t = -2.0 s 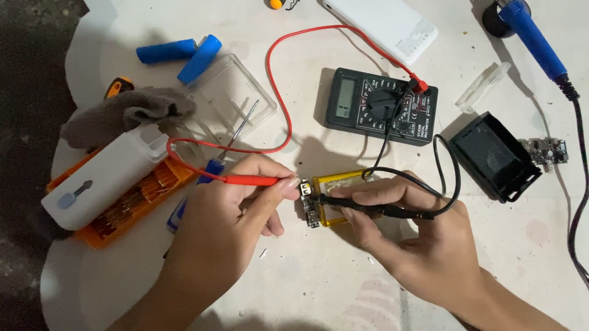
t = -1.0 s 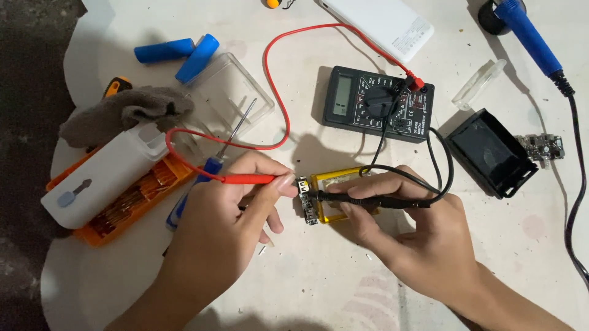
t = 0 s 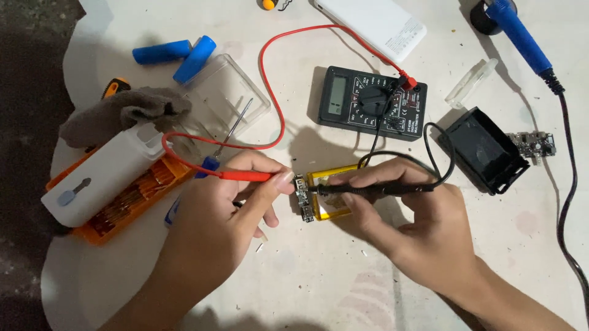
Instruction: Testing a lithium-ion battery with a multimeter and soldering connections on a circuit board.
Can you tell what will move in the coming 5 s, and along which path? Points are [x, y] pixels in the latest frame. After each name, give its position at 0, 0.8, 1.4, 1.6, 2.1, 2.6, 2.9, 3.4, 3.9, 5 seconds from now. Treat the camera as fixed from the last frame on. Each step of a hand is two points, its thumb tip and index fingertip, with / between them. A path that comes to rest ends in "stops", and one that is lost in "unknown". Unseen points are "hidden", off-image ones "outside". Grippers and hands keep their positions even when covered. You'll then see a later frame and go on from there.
red multimeter probe: [249, 176] [272, 143] stops
black multimeter probe: [373, 189] outside [367, 80] [302, 77] stops
black digital multimeter: [373, 103] [373, 103] [372, 108] [372, 106] [368, 108] [369, 106] [368, 108] [384, 109] [377, 30] [286, 29]
left hand: [283, 179]/[288, 185] [259, 84]/[229, 45] [373, 71]/[385, 100] [392, 70]/[392, 104] [385, 108]/[379, 93] [401, 79]/[366, 89] [364, 101]/[367, 104] [381, 156]/[430, 63] [396, 80]/outside [298, 33]/[309, 43]
right hand: [348, 200]/[353, 183] [543, 102]/[555, 65] [409, 138]/[449, 69] [401, 149]/[426, 82] [397, 149]/[423, 86] [398, 149]/[425, 87] [397, 150]/[422, 88] [490, 102]/[499, 63] outside [550, 60]/[498, 72]

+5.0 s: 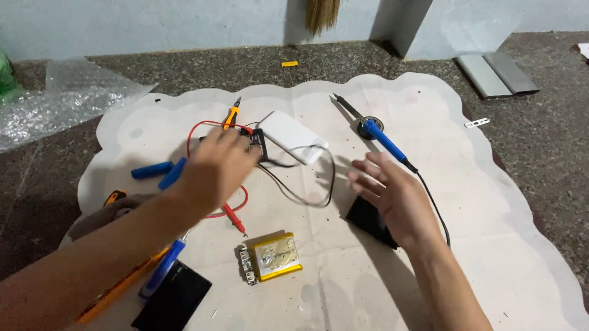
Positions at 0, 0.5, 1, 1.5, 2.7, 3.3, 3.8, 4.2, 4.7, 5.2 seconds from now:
blue soldering iron: [375, 132] [384, 134] [406, 140] [321, 208] [94, 259] [149, 261] [144, 267] stops
yellow battery with circuit board: [271, 257] [271, 257] [271, 257] [271, 257] [266, 258] [283, 258] [284, 256] [284, 255] [282, 254] [274, 254]
left hand: [240, 151]/[247, 155] [245, 231]/[256, 212] [233, 255]/[233, 219] [315, 240]/[297, 220] [56, 255]/[119, 247] [160, 229]/[154, 257] [157, 233]/[162, 255] [158, 234]/[160, 259] [162, 234]/[163, 258] [162, 234]/[157, 260]
right hand: [379, 156]/[362, 163] [431, 153]/[415, 146] [460, 144]/[438, 139] [398, 170]/[360, 170] [266, 293]/[255, 228] [286, 282]/[275, 228] [285, 293]/[276, 216] [284, 294]/[274, 218] [283, 294]/[275, 215] [281, 297]/[274, 253]

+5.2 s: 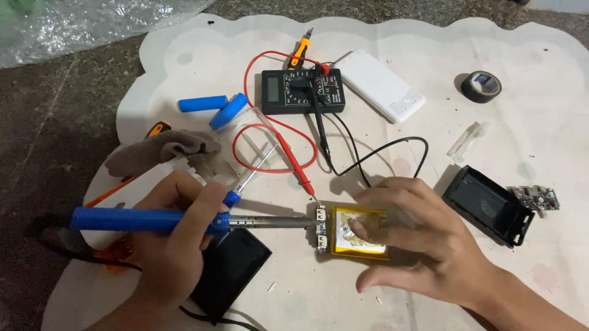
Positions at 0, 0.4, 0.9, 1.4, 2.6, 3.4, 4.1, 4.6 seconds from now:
yellow battery with circuit board: [354, 232] [356, 232] [357, 229] [359, 220] [357, 233] stops
left hand: [219, 184]/[210, 216] [220, 185]/[211, 220] [221, 185]/[213, 217] [206, 175]/[201, 208] [219, 181]/[207, 217] [220, 185]/[212, 217] stops
right hand: [362, 289]/[357, 231] [357, 272]/[363, 228] [362, 265]/[363, 216] [375, 245]/[366, 218] [384, 230]/[360, 198] [384, 228]/[359, 201] stops

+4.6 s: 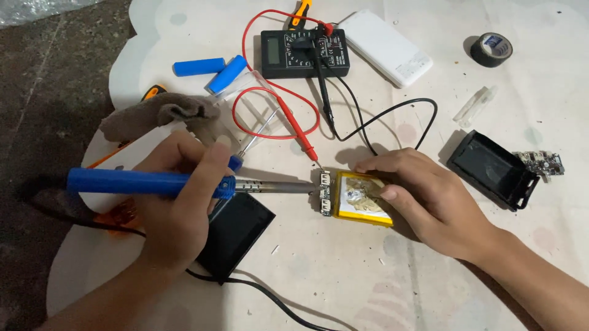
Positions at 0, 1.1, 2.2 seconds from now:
blue soldering iron: [190, 185] [184, 196] [179, 198]
left hand: [223, 144]/[209, 177] [216, 152]/[211, 189] [209, 153]/[202, 189]

